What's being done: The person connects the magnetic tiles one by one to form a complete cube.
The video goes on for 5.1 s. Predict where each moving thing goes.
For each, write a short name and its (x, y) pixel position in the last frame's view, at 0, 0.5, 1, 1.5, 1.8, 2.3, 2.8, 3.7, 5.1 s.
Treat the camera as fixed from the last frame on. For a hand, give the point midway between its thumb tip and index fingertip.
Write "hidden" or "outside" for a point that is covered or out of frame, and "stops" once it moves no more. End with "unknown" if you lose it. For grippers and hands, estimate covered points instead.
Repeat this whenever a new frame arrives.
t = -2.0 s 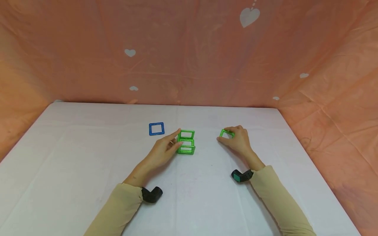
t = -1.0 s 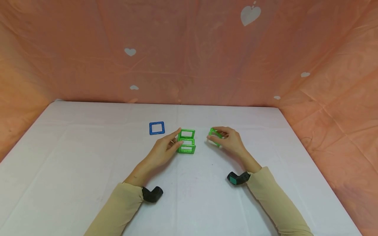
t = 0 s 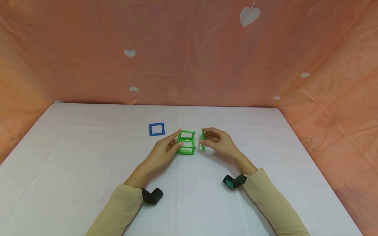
green square magnetic tile: (203, 141) (199, 141) (196, 141) stops
left hand: (179, 137) (179, 137) (179, 137) (179, 137) (179, 136) (179, 136) (180, 136) (179, 136) (162, 132)
right hand: (200, 137) (197, 139) (193, 139) (193, 139) (193, 138) (192, 138) (192, 137) (191, 135) (190, 139)

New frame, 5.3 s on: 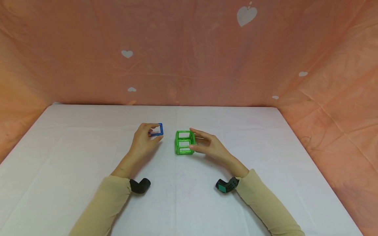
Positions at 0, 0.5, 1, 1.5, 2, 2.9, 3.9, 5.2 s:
blue square magnetic tile: (156, 130) (155, 130) (156, 130) (156, 133) (158, 133) (169, 128) (183, 135) (185, 138)
left hand: (157, 131) (154, 129) (154, 128) (152, 132) (154, 134) (166, 129) (180, 135) (182, 137)

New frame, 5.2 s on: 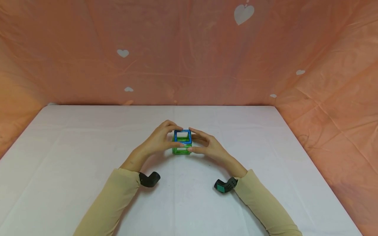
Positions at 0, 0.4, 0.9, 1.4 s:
left hand: (180, 137) (180, 138) (173, 131) (174, 132)

